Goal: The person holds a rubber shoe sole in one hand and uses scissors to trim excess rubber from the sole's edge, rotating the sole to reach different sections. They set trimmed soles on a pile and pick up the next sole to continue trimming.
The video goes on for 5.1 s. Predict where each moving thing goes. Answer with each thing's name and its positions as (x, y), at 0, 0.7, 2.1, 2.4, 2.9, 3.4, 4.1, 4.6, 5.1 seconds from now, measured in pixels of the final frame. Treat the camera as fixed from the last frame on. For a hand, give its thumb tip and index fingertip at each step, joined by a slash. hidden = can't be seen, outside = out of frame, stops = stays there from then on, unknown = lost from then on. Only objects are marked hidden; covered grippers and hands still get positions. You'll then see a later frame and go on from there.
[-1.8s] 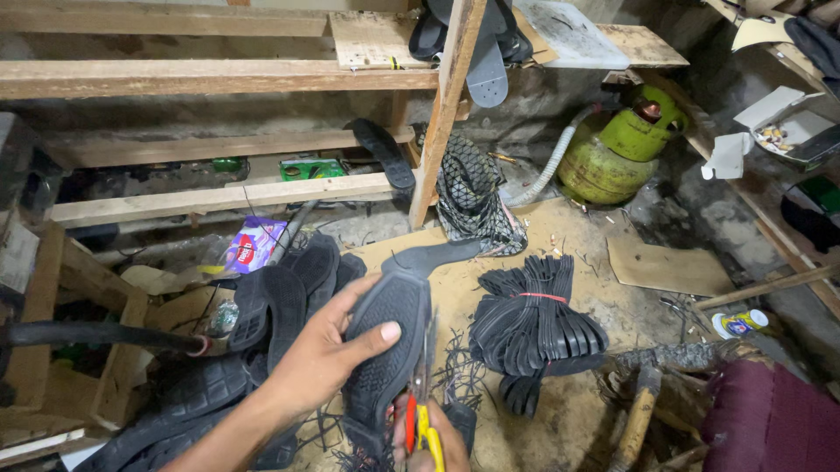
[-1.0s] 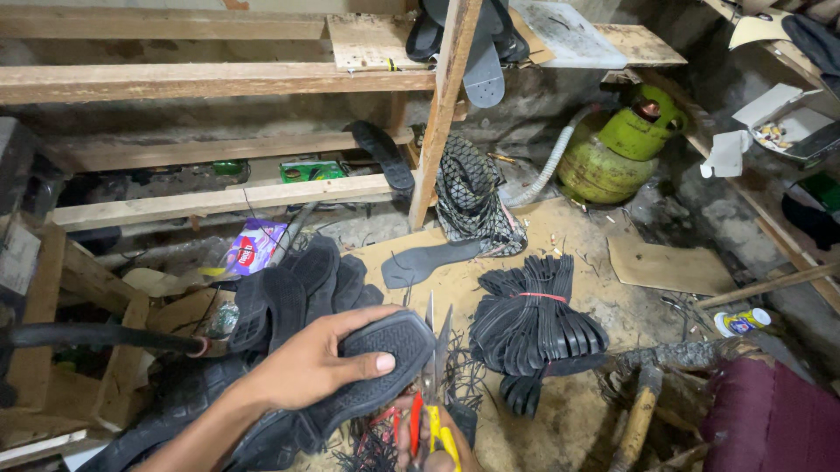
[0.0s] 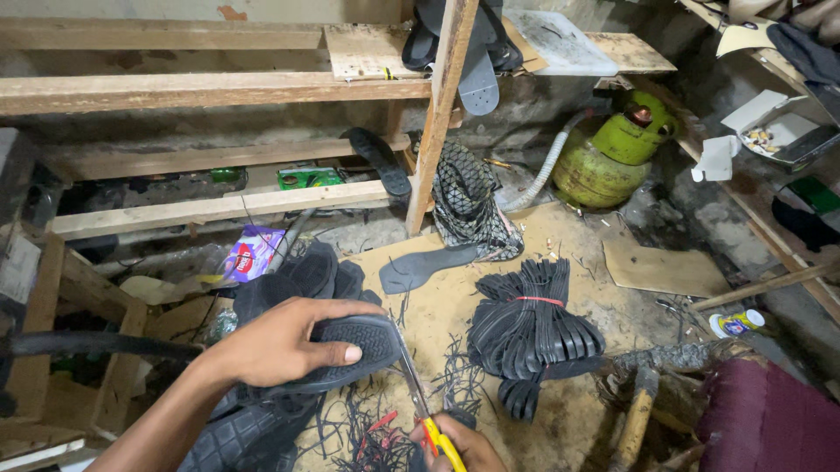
scissors with red and yellow handles: (423, 412) (466, 378) (414, 403) (412, 402) (411, 399) (411, 404) (414, 397) (412, 402) (412, 393)
black rubber shoe sole: (328, 357) (342, 288) (365, 278) (364, 276) (369, 279) (374, 287) (378, 305) (378, 312) (384, 326)
left hand: (357, 358)/(385, 314) (329, 267)/(311, 242) (387, 322)/(378, 257) (386, 319)/(375, 254) (385, 332)/(375, 251) (382, 342)/(385, 260) (381, 359)/(395, 277) (371, 377)/(396, 293) (386, 327)/(390, 272)
right hand: (432, 451)/(418, 441) (464, 416)/(442, 402) (424, 433)/(391, 414) (424, 460)/(388, 421) (421, 458)/(392, 425) (418, 458)/(396, 431) (425, 452)/(395, 425) (429, 462)/(392, 430) (427, 441)/(394, 426)

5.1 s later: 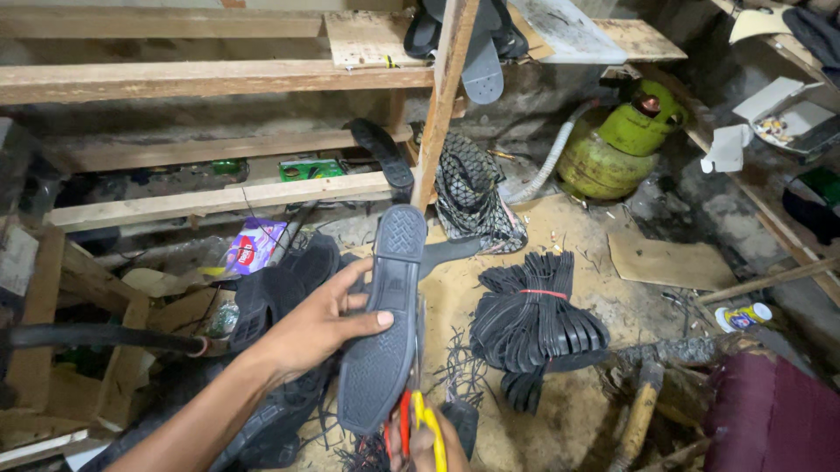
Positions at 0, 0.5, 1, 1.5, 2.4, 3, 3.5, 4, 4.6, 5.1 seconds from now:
scissors with red and yellow handles: (415, 385) (417, 374) (429, 369) (435, 359) (427, 362) (425, 368) (424, 372) (422, 373) (433, 364) (412, 371)
black rubber shoe sole: (386, 319) (386, 324) (393, 350) (394, 363) (383, 339) (357, 328) (350, 304) (357, 311) (373, 222) (368, 265)
left hand: (388, 319)/(392, 264) (391, 322)/(393, 269) (400, 319)/(401, 281) (403, 337)/(406, 302) (385, 299)/(386, 283) (377, 301)/(389, 284) (370, 283)/(384, 267) (374, 293)/(388, 278) (334, 239)/(312, 218) (379, 297)/(363, 255)
right hand: (430, 433)/(396, 417) (427, 418)/(399, 400) (439, 411)/(395, 399) (443, 395)/(423, 368) (439, 408)/(408, 376) (431, 408)/(406, 392) (421, 429)/(413, 399) (425, 409)/(412, 397) (428, 398)/(414, 389) (434, 424)/(387, 380)

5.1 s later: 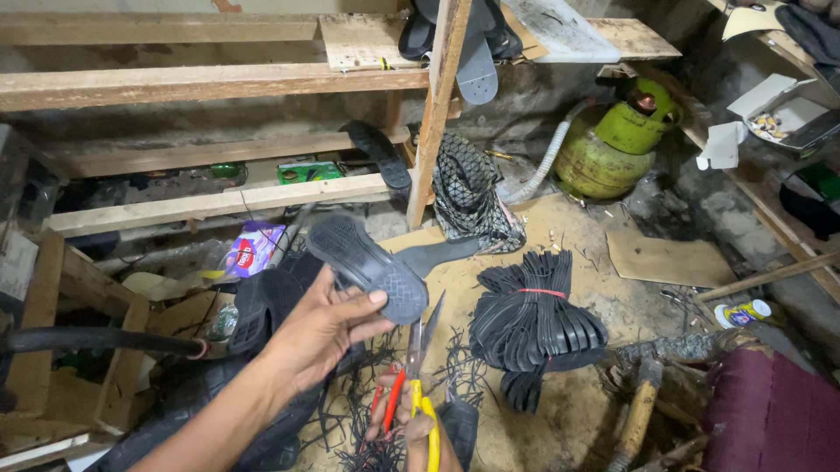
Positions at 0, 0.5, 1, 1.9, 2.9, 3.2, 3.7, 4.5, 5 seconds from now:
scissors with red and yellow handles: (412, 371) (418, 370) (414, 374) (409, 382) (408, 386) (419, 383) (436, 391) (437, 367) (431, 341)
black rubber shoe sole: (366, 266) (376, 264) (382, 267) (382, 251) (382, 285) (393, 287) (401, 309) (406, 324) (404, 314)
left hand: (378, 298)/(361, 257) (378, 297)/(376, 260) (376, 297)/(386, 265) (372, 300)/(386, 260) (370, 288)/(374, 252) (382, 314)/(382, 269) (398, 335)/(393, 283) (401, 350)/(405, 306) (398, 333)/(401, 294)
right hand: (434, 424)/(388, 380) (430, 421)/(396, 391) (424, 422)/(392, 396) (416, 429)/(388, 407) (414, 432)/(391, 409) (433, 427)/(400, 410) (433, 420)/(405, 378) (438, 400)/(411, 378) (436, 368)/(404, 370)

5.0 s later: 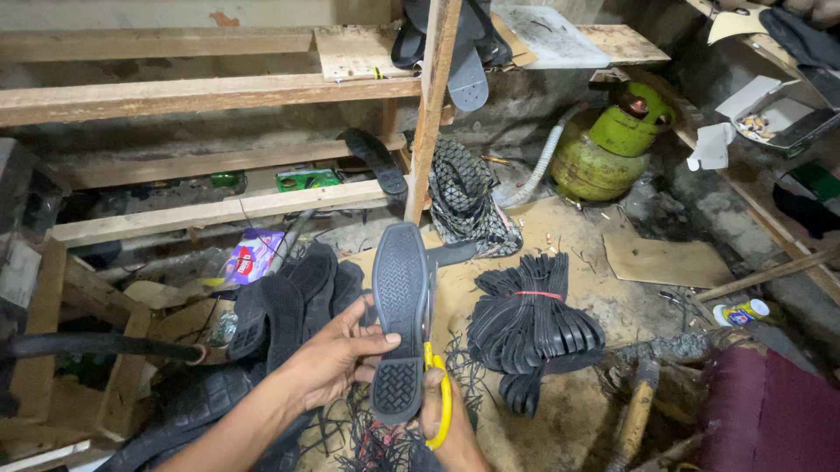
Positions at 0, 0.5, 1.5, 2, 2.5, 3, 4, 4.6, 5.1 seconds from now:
scissors with red and yellow handles: (429, 345) (422, 339) (408, 422) (433, 352) (429, 361) (424, 366) (446, 342) (398, 400) (394, 390)
black rubber shoe sole: (400, 317) (380, 321) (257, 321) (211, 313) stops
black rubber shoe sole: (423, 458) (423, 458) (417, 428) (393, 381) (395, 425) (404, 438) (402, 373) (322, 257) (336, 277)
left hand: (395, 337)/(398, 298) (383, 338)/(388, 299) (333, 362)/(326, 325) (393, 377)/(385, 340) (397, 420)/(375, 374) (404, 423)/(412, 386) (396, 371)/(407, 364) (331, 285)/(308, 240) (345, 298)/(334, 259)
right hand: (434, 371)/(403, 374) (424, 367)/(403, 369) (408, 458)/(440, 421) (413, 387)/(425, 369) (422, 391)/(426, 377) (408, 399)/(418, 380) (417, 379)/(432, 359) (402, 430)/(376, 407) (411, 440)/(372, 413)

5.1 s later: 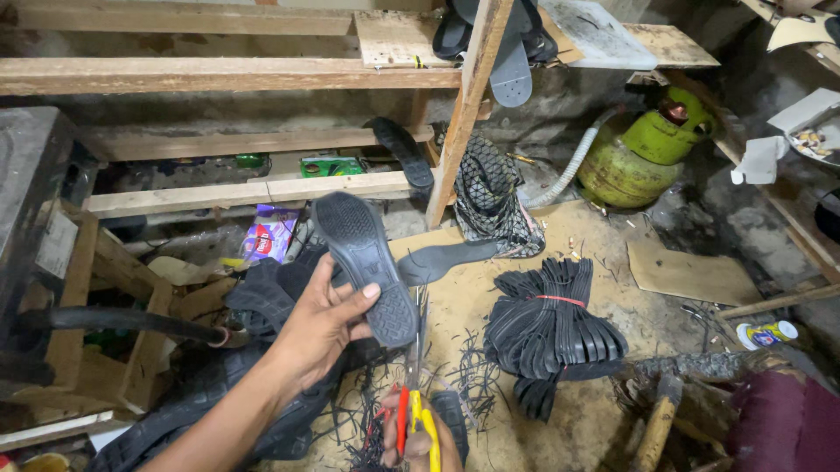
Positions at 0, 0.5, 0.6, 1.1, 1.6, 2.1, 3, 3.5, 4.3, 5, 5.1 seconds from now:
scissors with red and yellow handles: (412, 384) (404, 393) (404, 394) (408, 388) (420, 384) (428, 386) (437, 372) (428, 374) stops
black rubber shoe sole: (366, 269) (362, 252) (365, 254) (377, 266) (397, 296) (397, 314) (403, 342) (389, 343) (381, 331) (375, 328) (369, 326)
left hand: (373, 290)/(362, 250) (365, 285)/(364, 244) (366, 289)/(366, 245) (375, 307)/(378, 259) (390, 330)/(397, 280) (393, 327)/(393, 282) (394, 353)/(403, 298) (387, 317)/(383, 270) (383, 305)/(387, 264) (383, 314)/(391, 272) (379, 312)/(388, 273)
right hand: (428, 437)/(388, 405) (407, 437)/(390, 421) (406, 447)/(388, 421) (419, 424)/(390, 414) (424, 432)/(398, 416) (438, 434)/(403, 394) (450, 427)/(414, 382) (433, 429)/(409, 395) (423, 426)/(403, 406) (435, 423)/(411, 405) (437, 428)/(411, 409)

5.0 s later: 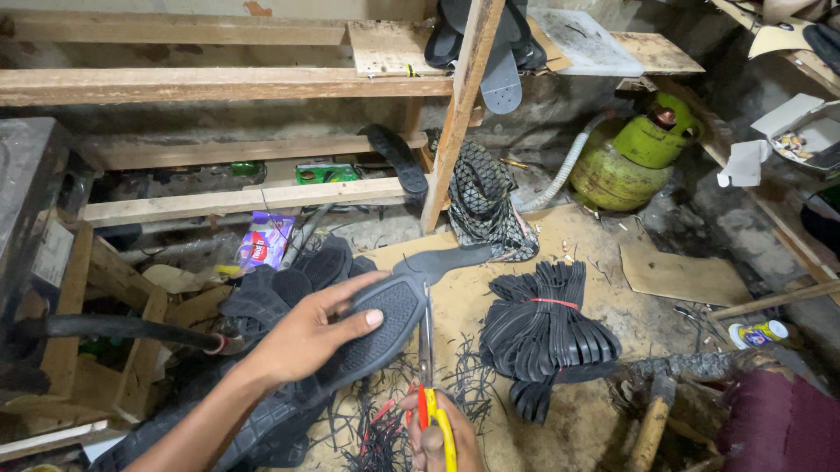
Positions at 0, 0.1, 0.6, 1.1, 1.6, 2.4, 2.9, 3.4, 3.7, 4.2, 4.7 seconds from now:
scissors with red and yellow handles: (427, 382) (425, 384) (435, 354) (428, 342) (435, 350) (430, 377) (434, 377) stops
black rubber shoe sole: (370, 333) (365, 330) (364, 292) (376, 264) (389, 267) (386, 260) (397, 266) (406, 273) (408, 281) (407, 288) (413, 295)
left hand: (378, 319)/(387, 277) (374, 316)/(383, 278) (367, 249)/(348, 231) (393, 278)/(388, 255) (408, 285)/(410, 262) (400, 299)/(409, 266) (405, 309)/(414, 263) (407, 321)/(422, 277) (405, 332)/(426, 284) (399, 339)/(419, 289) (415, 303)/(427, 254)
right hand: (430, 427)/(407, 409) (433, 431)/(406, 413) (432, 380)/(416, 385) (454, 390)/(392, 360) (453, 402)/(404, 371) (436, 426)/(412, 406) (442, 423)/(414, 404) (447, 416)/(417, 397) (447, 420)/(418, 396) (449, 423)/(420, 406) (451, 428)/(418, 398)

